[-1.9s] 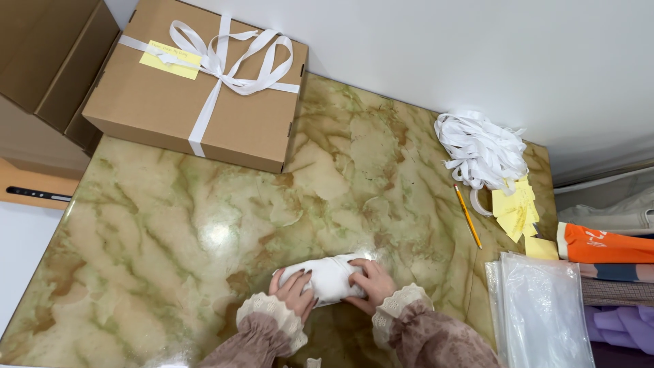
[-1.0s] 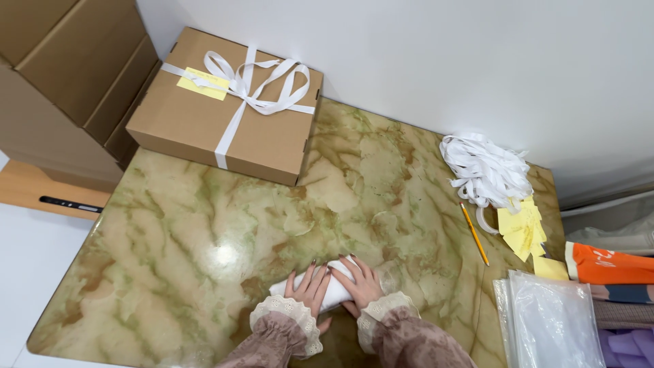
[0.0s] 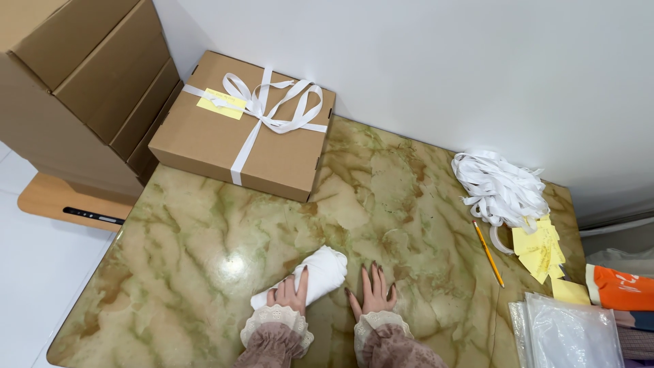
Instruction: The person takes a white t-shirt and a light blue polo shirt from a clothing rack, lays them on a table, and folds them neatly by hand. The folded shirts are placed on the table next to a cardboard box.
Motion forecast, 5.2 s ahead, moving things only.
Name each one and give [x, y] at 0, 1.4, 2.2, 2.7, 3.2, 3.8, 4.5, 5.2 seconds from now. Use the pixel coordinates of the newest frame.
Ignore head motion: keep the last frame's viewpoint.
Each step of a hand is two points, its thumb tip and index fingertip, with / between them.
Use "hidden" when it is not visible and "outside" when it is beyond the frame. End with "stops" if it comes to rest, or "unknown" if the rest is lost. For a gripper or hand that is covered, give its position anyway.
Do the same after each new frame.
white t-shirt: [307, 279] [163, 207] [161, 218] hidden hidden hidden hidden hidden
left hand: [294, 285]/[305, 269] [189, 223]/[172, 194] [286, 259]/[279, 237] [384, 298]/[390, 269] outside outside outside outside
right hand: [349, 291]/[364, 268] [304, 276]/[314, 249] [310, 277]/[320, 253] [423, 313]/[445, 297] outside outside outside outside

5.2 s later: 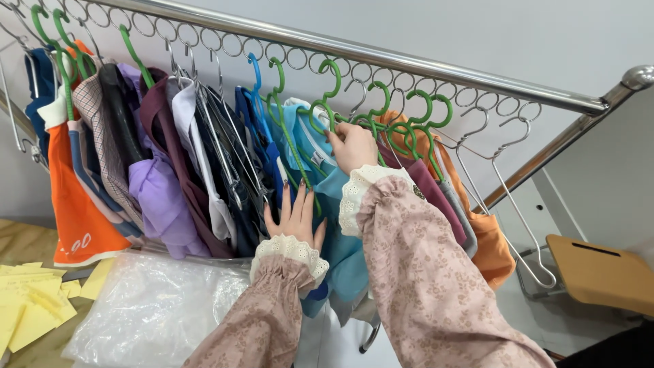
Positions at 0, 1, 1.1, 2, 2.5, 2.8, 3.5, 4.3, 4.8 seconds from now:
light blue polo shirt: [329, 199] [398, 317] [396, 324] [384, 344] [388, 316] [381, 315] [357, 329] [324, 286] [305, 306]
green plastic hanger: [323, 110] [408, 244] [418, 257] [434, 308] [433, 280] [434, 275] [411, 190] [301, 137] [306, 155]
left hand: [324, 219]/[314, 190] [369, 251]/[355, 209] [372, 262]/[366, 225] [376, 304]/[367, 304] [324, 279]/[323, 271] [305, 284]/[306, 280] [345, 282]/[327, 295] [319, 254]/[300, 265] [306, 260]/[289, 273]
right hand: [331, 135]/[331, 142] [425, 261]/[431, 273] [438, 273]/[447, 286] [434, 291]/[421, 296] [466, 272]/[443, 270] [479, 261]/[458, 267] [468, 172]/[446, 196] [297, 92]/[316, 114] [311, 141]/[319, 128]

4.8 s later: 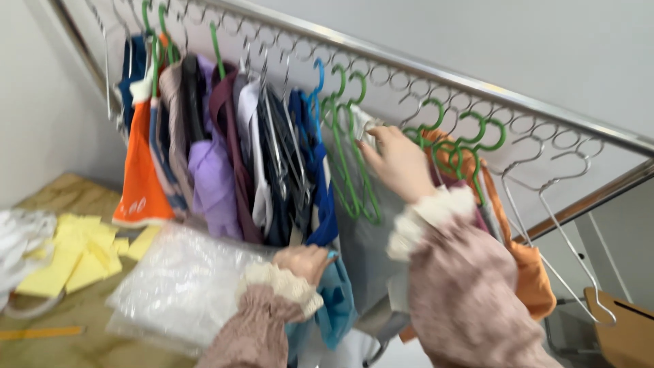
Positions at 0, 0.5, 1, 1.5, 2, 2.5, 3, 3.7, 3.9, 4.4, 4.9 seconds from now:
light blue polo shirt: [327, 302] outside outside outside outside outside outside outside outside outside outside
left hand: [336, 257]/[318, 266] [311, 311]/[293, 327] outside unknown
right hand: [360, 145]/[369, 134] outside/[331, 324] outside outside outside outside outside outside outside outside outside

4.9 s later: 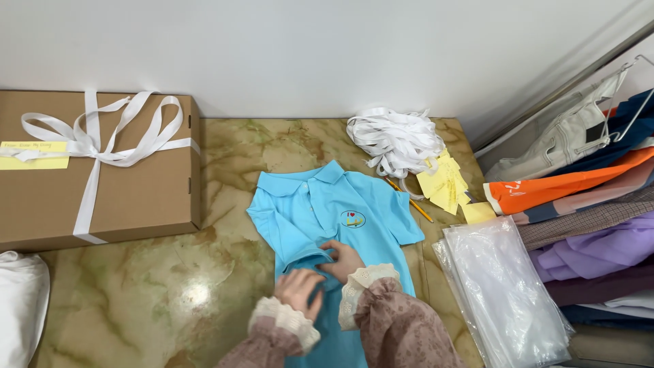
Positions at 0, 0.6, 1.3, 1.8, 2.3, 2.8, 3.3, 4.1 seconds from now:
light blue polo shirt: [332, 256] [337, 253] [373, 257] [358, 254] [352, 250] [315, 209] [326, 225] [336, 223]
left hand: [319, 289]/[323, 280] [269, 230]/[274, 218] [355, 162]/[346, 137] [331, 191]/[303, 192] [303, 190]/[290, 190] [246, 174]/[223, 168] [341, 311]/[323, 316] [376, 299]/[359, 312]
right hand: [318, 267]/[319, 253] [356, 254]/[347, 252] [432, 210]/[440, 207] [396, 248]/[407, 260] [400, 237]/[407, 245] [353, 179]/[360, 169] [417, 282]/[425, 274] [376, 348]/[379, 317]

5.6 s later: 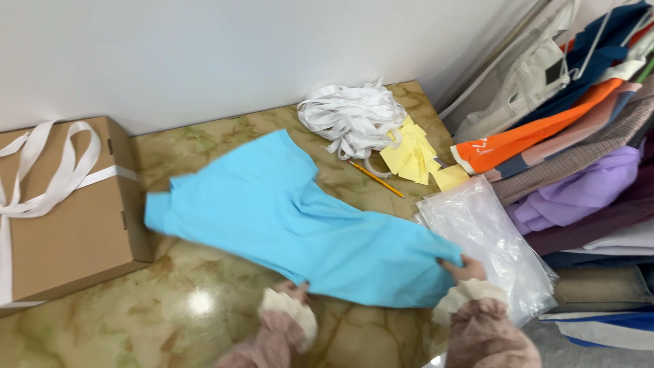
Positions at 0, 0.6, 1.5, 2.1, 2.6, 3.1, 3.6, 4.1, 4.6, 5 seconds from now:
light blue polo shirt: [301, 230] [331, 282] [318, 287] [348, 267] [353, 272] [342, 282] [342, 278] [342, 278] [342, 281] [342, 273]
left hand: [308, 281]/[306, 293] [263, 311]/[261, 302] [251, 323]/[223, 301] [244, 328]/[224, 302] [233, 304]/[239, 300] [263, 305]/[267, 305] [258, 338]/[266, 336] outside outside [234, 355]/[225, 361]
right hand: [438, 260]/[448, 263] [446, 231]/[461, 213] [280, 233]/[293, 219] [294, 327]/[290, 314] [306, 272]/[285, 249] [324, 263]/[307, 254] [312, 311]/[305, 285] [254, 338]/[244, 300] [255, 343]/[246, 314] [217, 321]/[215, 291]

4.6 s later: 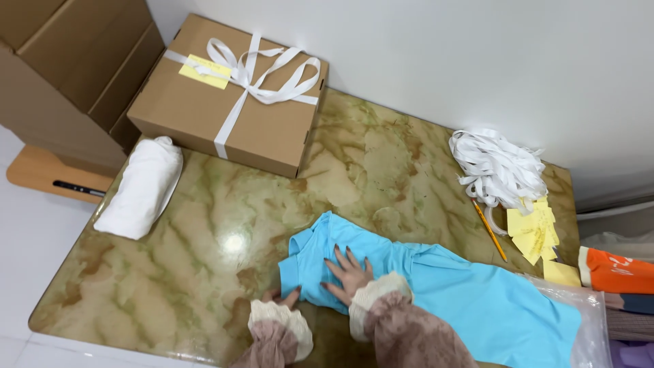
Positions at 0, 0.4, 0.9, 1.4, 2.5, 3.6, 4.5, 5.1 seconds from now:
light blue polo shirt: [424, 286] [427, 280] [447, 291] [443, 293] [424, 297] [439, 306] [449, 312] [464, 311]
left hand: [253, 293]/[281, 280] [305, 283]/[289, 284] [350, 286]/[348, 285] [336, 292]/[344, 274] [317, 229]/[312, 236] [367, 276]/[382, 265] [358, 236]/[371, 243] [415, 267]/[422, 264]
right hand: [323, 285]/[326, 260] [312, 248]/[319, 227] [334, 254]/[350, 244] [350, 261]/[362, 248] [322, 313]/[332, 287] [354, 322]/[377, 300] [380, 331]/[390, 309] [388, 325]/[419, 303]

